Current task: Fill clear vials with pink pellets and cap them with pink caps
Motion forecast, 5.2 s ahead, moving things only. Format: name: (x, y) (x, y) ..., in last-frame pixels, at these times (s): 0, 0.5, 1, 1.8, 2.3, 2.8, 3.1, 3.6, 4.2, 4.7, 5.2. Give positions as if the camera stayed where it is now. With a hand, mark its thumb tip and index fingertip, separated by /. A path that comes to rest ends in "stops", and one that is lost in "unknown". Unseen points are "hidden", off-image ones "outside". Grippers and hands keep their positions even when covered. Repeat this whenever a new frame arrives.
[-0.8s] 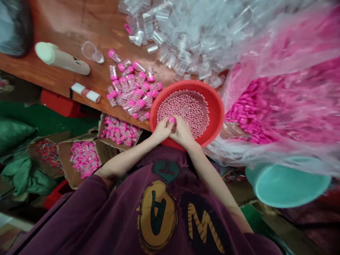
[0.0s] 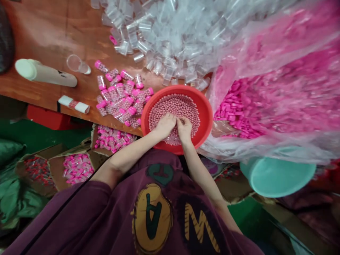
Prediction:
clear plastic vial: hidden (186, 115) (189, 120) (189, 122) (194, 121) (192, 123) (190, 125) (186, 126) (185, 128) (184, 131) (123, 97)
pink cap: hidden hidden (225, 122) (197, 120) (201, 119) (197, 121) (194, 124) (188, 123) (188, 125) (188, 128) (127, 93)
pink cap: hidden hidden hidden (207, 130) hidden hidden hidden (199, 130) hidden hidden hidden
left hand: (173, 121)/(176, 120) (184, 119)/(188, 118) (192, 126)/(194, 119) (197, 123)/(193, 126) (196, 123)/(194, 124) (199, 126)/(195, 127) (200, 127)/(194, 128) (194, 125)/(188, 128) (192, 128)/(188, 129) (190, 131)/(188, 133) (127, 93)/(127, 88)
right hand: (176, 117)/(176, 117) (226, 129)/(221, 125) (219, 118)/(222, 119) (200, 125)/(197, 120) (204, 124)/(199, 119) (200, 124)/(197, 121) (197, 126)/(194, 124) (194, 129)/(198, 119) (180, 132)/(187, 121) (177, 135)/(184, 126) (177, 126)/(177, 122)

